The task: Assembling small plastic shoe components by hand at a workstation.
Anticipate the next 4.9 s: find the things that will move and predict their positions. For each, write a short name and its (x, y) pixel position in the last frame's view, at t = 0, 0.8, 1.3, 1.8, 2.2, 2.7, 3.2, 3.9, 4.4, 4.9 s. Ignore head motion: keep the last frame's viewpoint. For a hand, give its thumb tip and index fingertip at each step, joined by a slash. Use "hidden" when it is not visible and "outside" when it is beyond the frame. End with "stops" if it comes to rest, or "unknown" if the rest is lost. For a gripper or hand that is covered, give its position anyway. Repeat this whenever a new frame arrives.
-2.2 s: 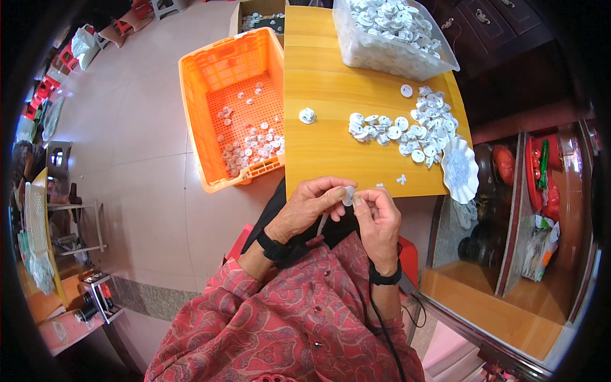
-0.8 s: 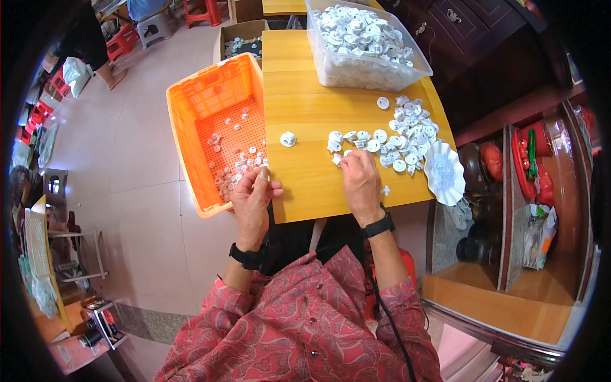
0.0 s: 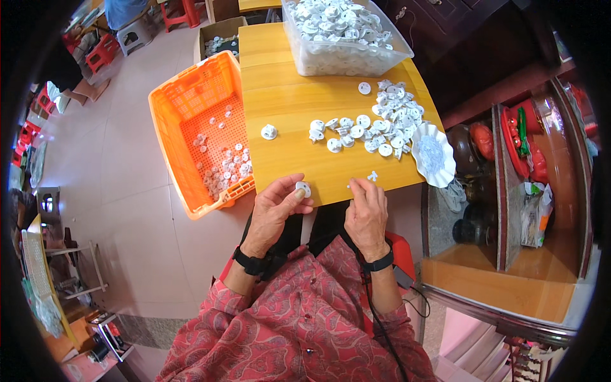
white round plastic disc: (303, 189) (314, 197) (316, 197) (319, 201) (319, 203) (319, 204) (320, 211) (320, 212) (322, 210) (241, 164)
small translucent plastic pin: (348, 186) (349, 194) (327, 199) (332, 199) hidden hidden hidden hidden hidden hidden
left hand: (299, 191)/(302, 177) (309, 198)/(315, 183) (310, 201)/(316, 183) (313, 204)/(320, 185) (314, 209)/(319, 189) (315, 211)/(318, 189) (321, 219)/(324, 195) (322, 220)/(325, 199) (323, 219)/(326, 199) (231, 163)/(233, 157)
right hand: (358, 201)/(356, 182) (351, 192)/(349, 188) (334, 201)/(333, 195) (337, 202)/(341, 193) (331, 207)/(335, 199) (332, 210)/(336, 202) (332, 213)/(335, 205) (331, 214)/(337, 208) (332, 212)/(338, 206) (335, 195)/(338, 187)

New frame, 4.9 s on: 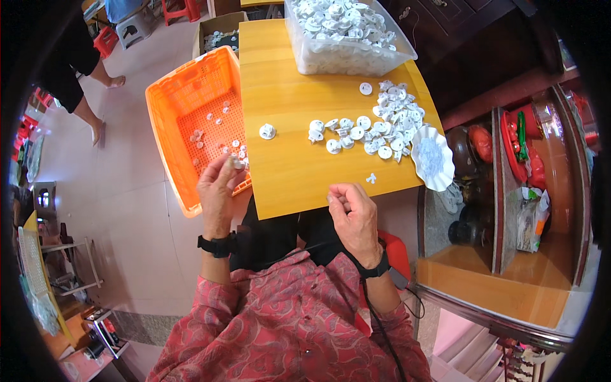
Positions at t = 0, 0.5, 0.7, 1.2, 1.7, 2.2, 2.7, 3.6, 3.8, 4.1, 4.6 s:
white round plastic disc: (333, 146) (333, 146) (334, 145) (330, 169) (328, 168) (325, 179) (322, 184) (335, 190) stops
small translucent plastic pin: hidden hidden hidden (359, 183) (359, 183) (348, 188) (351, 193) (349, 190) (345, 190) stops
left hand: (228, 162)/(230, 155) (301, 158)/(298, 146) (332, 169)/(340, 149) (324, 173)/(328, 165) (323, 171)/(328, 164) (317, 178)/(322, 172) (317, 184)/(319, 177) (325, 186)/(334, 179) stops
right hand: (333, 197)/(336, 189) (353, 196)/(355, 190) (374, 192)/(375, 178) (371, 196)/(370, 183) (360, 202)/(362, 185) (348, 207)/(348, 193) (353, 201)/(355, 199) (355, 193)/(354, 192) (347, 193)/(349, 194) stops

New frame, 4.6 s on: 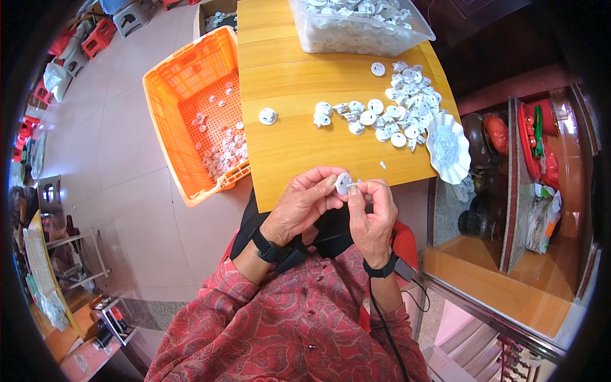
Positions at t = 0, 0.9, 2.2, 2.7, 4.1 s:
white round plastic disc: (343, 183) (343, 183) (222, 144) hidden hidden
white round plastic disc: (322, 119) (322, 119) (322, 119) (323, 120) (336, 174)
small translucent plastic pin: (360, 180) (360, 180) (360, 182) (358, 184) (344, 185)
left hand: (329, 178)/(342, 172) (328, 175)/(343, 172) (212, 144)/(220, 142) (322, 133)/(319, 111) (335, 183)/(331, 163)
right hand: (353, 189)/(359, 188) (352, 190)/(356, 190) (365, 192)/(367, 183) (361, 195)/(362, 185) (349, 186)/(348, 181)

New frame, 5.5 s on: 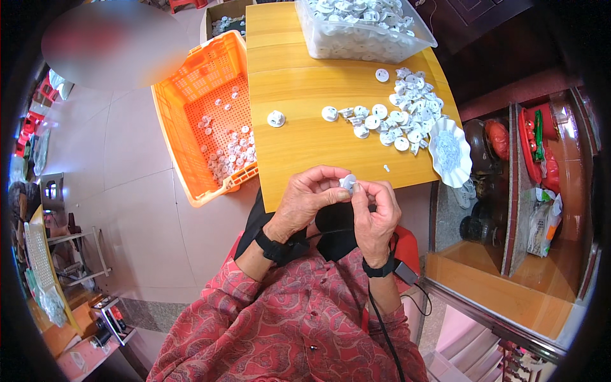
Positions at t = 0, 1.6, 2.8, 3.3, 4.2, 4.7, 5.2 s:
white round plastic disc: (329, 114) (329, 114) (333, 114) (329, 135) (324, 145) stops
left hand: (343, 193)/(345, 174) (336, 190)/(338, 173) (333, 123)/(332, 103) (326, 143)/(330, 129) (323, 146)/(325, 138) stops
right hand: (358, 188)/(361, 186) (355, 185)/(355, 185) (503, 381)/outside outside outside outside (323, 246)/(317, 235)

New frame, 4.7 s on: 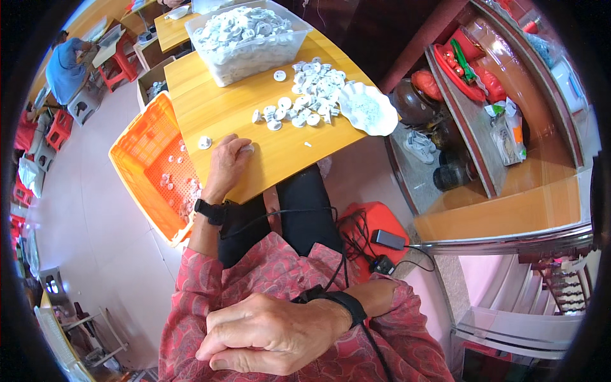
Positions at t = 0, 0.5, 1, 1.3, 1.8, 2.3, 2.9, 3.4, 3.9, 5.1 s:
white round plastic disc: (247, 148) (247, 150) (250, 151) (251, 151) (262, 158) (262, 156) (261, 154) (260, 155) (262, 160) (256, 162)
small translucent plastic pin: (307, 144) (307, 144) hidden hidden hidden (277, 156) (268, 152) hidden hidden hidden
left hand: (248, 150)/(248, 143) (248, 153)/(248, 143) (252, 156)/(252, 148) (252, 157)/(251, 147) (260, 163)/(266, 155) (257, 164)/(267, 154) (259, 166)/(267, 155) (258, 166)/(267, 155) (267, 167)/(273, 158) (256, 168)/(262, 161)
right hand: (220, 368)/(216, 357) (256, 215)/(250, 209) (314, 159)/(311, 146) (311, 163)/(312, 147) (306, 177)/(305, 170) (285, 163)/(284, 155) (278, 157)/(276, 152) (275, 161)/(277, 157) (278, 163)/(278, 158) (270, 163)/(273, 164)

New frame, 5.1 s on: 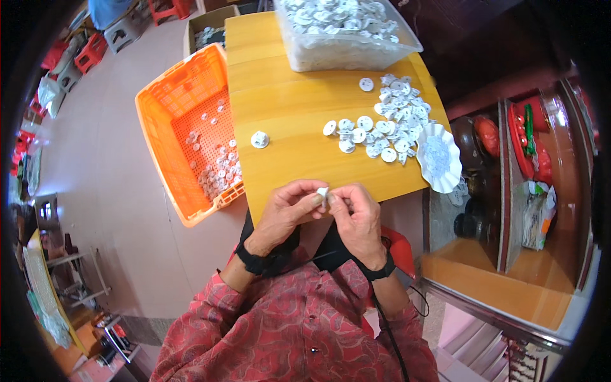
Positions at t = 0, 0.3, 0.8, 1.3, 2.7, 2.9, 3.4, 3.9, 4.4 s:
white round plastic disc: (323, 197) (255, 165) hidden hidden hidden hidden hidden hidden hidden
left hand: (316, 195)/(323, 186) (250, 169)/(255, 158) (187, 176)/(196, 168) (29, 202)/outside unknown
right hand: (334, 196)/(337, 197) (342, 193)/(345, 191) (412, 182)/(405, 180) (430, 192)/(423, 187) (500, 351)/(462, 374) (530, 296)/(514, 308) (519, 312)/(522, 309) (510, 323)/(510, 319) (454, 334)/(454, 329)

